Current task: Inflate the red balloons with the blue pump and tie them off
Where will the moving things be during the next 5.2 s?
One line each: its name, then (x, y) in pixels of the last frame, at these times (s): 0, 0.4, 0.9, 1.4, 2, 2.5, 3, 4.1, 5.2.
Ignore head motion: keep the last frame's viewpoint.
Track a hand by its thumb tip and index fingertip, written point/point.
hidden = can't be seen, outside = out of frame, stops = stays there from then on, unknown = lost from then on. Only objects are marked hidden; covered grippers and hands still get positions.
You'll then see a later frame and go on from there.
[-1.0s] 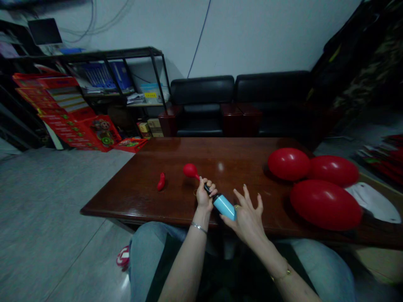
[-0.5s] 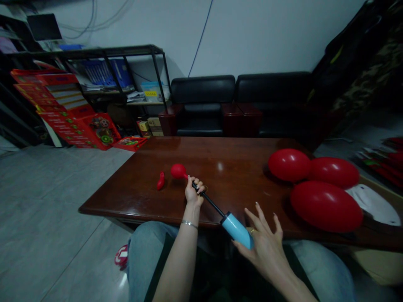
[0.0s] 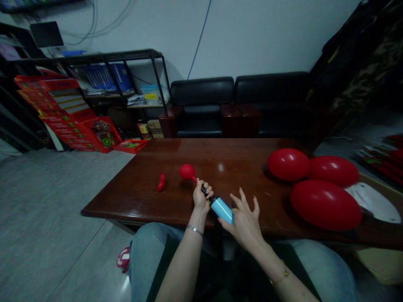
blue hand pump: (223, 211) (239, 230) (221, 208) (234, 226) (234, 226) (229, 210) (240, 229) (228, 208) (229, 206)
red balloon: (187, 172) (182, 173) (186, 167) (185, 166) (184, 166) (194, 169) (188, 169) (198, 163) (199, 156)
left hand: (201, 178)/(204, 185) (194, 177)/(197, 184) (200, 174)/(202, 182) (198, 174)/(200, 181) (198, 173)/(199, 180) (210, 178)/(211, 185) (201, 175)/(202, 182) (211, 174)/(212, 182) (211, 167)/(211, 175)
right hand: (222, 215)/(227, 214) (240, 239)/(244, 234) (221, 214)/(226, 212) (233, 231)/(238, 230) (234, 233)/(239, 230) (229, 216)/(234, 216) (241, 237)/(246, 234) (228, 214)/(232, 214) (228, 211)/(233, 212)

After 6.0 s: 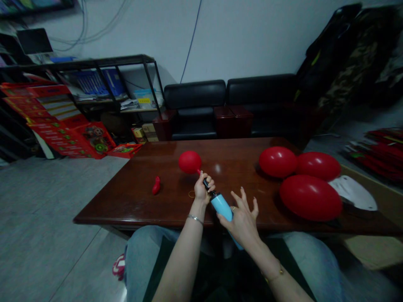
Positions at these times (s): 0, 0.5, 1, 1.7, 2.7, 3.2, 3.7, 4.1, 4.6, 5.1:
blue hand pump: (222, 208) (229, 219) (229, 220) (226, 216) (231, 223) (228, 213) (231, 225) (222, 207) (234, 229) (222, 211)
red balloon: (190, 162) (186, 165) (186, 161) (189, 167) (190, 159) (195, 163) (179, 165) (190, 162) (178, 165) (188, 163)
left hand: (203, 170)/(203, 179) (201, 171)/(202, 180) (200, 171)/(201, 179) (205, 174)/(205, 182) (203, 171)/(203, 179) (213, 179)/(213, 187) (196, 170)/(197, 177) (207, 174)/(207, 182) (194, 171)/(195, 177) (204, 175)/(204, 183)
right hand: (222, 213)/(226, 213) (228, 223)/(232, 223) (229, 227)/(234, 225) (226, 221)/(230, 221) (231, 230)/(236, 229) (227, 216)/(233, 218) (232, 232)/(237, 227) (223, 211)/(227, 211) (234, 237)/(239, 233) (222, 215)/(226, 216)

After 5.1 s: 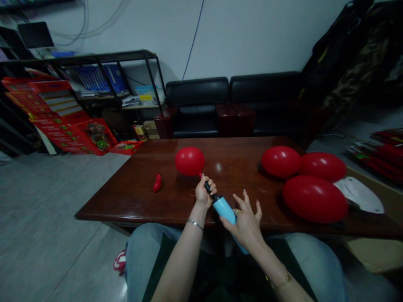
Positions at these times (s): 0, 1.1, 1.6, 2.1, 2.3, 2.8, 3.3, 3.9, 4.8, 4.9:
blue hand pump: (224, 210) (230, 219) (229, 209) (235, 229) (237, 230) (230, 217) (236, 218) (242, 230) stops
red balloon: (190, 161) (187, 168) (195, 162) (185, 162) (179, 166) (189, 164) (186, 166) (187, 162) (185, 167) (187, 164)
left hand: (206, 174)/(206, 182) (204, 174)/(205, 181) (207, 174)/(209, 182) (197, 171)/(199, 178) (198, 172)/(200, 179) (208, 175)/(206, 181) (207, 175)/(207, 182) (201, 175)/(202, 180) (202, 172)/(203, 180) (203, 171)/(204, 179)
right hand: (224, 214)/(228, 215) (229, 224)/(234, 223) (227, 215)/(232, 216) (234, 236)/(238, 232) (237, 237)/(241, 234) (229, 224)/(234, 222) (236, 223)/(239, 222) (242, 239)/(245, 234) stops

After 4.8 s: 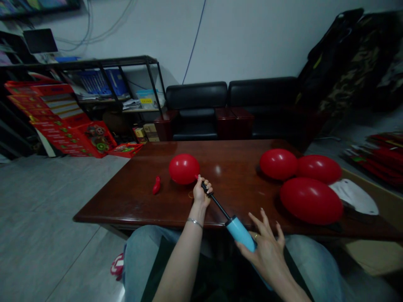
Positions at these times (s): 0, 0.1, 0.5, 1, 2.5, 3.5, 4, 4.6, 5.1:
blue hand pump: (240, 233) (239, 232) (225, 209) (241, 227) (232, 221) (239, 227) (228, 207) (242, 229) (233, 220)
red balloon: (184, 169) (186, 166) (195, 158) (181, 164) (180, 165) (187, 165) (191, 159) (188, 168) (185, 166)
left hand: (201, 174)/(202, 181) (202, 173)/(203, 181) (210, 175)/(209, 182) (199, 171)/(201, 178) (200, 172)/(201, 178) (204, 174)/(205, 179) (208, 175)/(211, 180) (205, 177)/(208, 183) (204, 176)/(207, 181)
right hand: (240, 240)/(243, 237) (239, 239)/(243, 236) (225, 214)/(229, 215) (240, 232)/(244, 229) (233, 227)/(237, 225) (238, 233)/(242, 229) (227, 212)/(231, 211) (241, 234)/(245, 231) (233, 225)/(236, 223)

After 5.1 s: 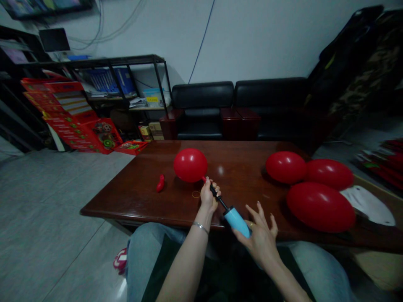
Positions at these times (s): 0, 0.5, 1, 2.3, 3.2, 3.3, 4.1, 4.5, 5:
blue hand pump: (237, 222) (243, 222) (242, 230) (237, 218) (240, 219) (234, 213) (236, 212) (239, 224) (231, 213)
red balloon: (190, 165) (192, 168) (190, 170) (189, 169) (193, 169) (194, 167) (196, 164) (183, 169) (193, 163)
left hand: (209, 176)/(211, 182) (212, 176)/(216, 181) (211, 178)/(215, 179) (211, 178)/(215, 181) (215, 180)/(215, 186) (215, 181)/(215, 187) (217, 179)/(216, 185) (206, 173)/(206, 180) (214, 178)/(214, 186)
right hand: (237, 228)/(240, 225) (240, 227)/(246, 223) (240, 236)/(244, 232) (235, 223)/(240, 221) (238, 224)/(243, 222) (233, 218)/(237, 217) (235, 217)/(239, 216) (238, 230)/(243, 226) (229, 217)/(233, 217)

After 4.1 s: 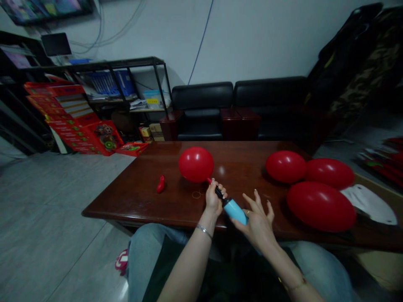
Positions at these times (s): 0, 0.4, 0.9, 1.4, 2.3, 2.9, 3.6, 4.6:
blue hand pump: (236, 212) (239, 224) (231, 213) (244, 236) (241, 235) (232, 214) (237, 222) (236, 226)
red balloon: (196, 164) (182, 169) (193, 164) (185, 164) (187, 168) (191, 163) (185, 168) (195, 171)
left hand: (216, 179)/(215, 185) (205, 173)/(205, 180) (213, 178)/(214, 186) (204, 172)/(204, 179) (205, 173)/(205, 180) (213, 176)/(212, 184) (211, 178)/(211, 186) (215, 184)/(216, 191)
right hand: (235, 217)/(238, 216) (238, 230)/(243, 226) (229, 217)/(233, 217) (243, 242)/(247, 237) (239, 241)/(241, 235) (230, 219)/(234, 217) (235, 228)/(239, 225) (219, 204)/(220, 201)

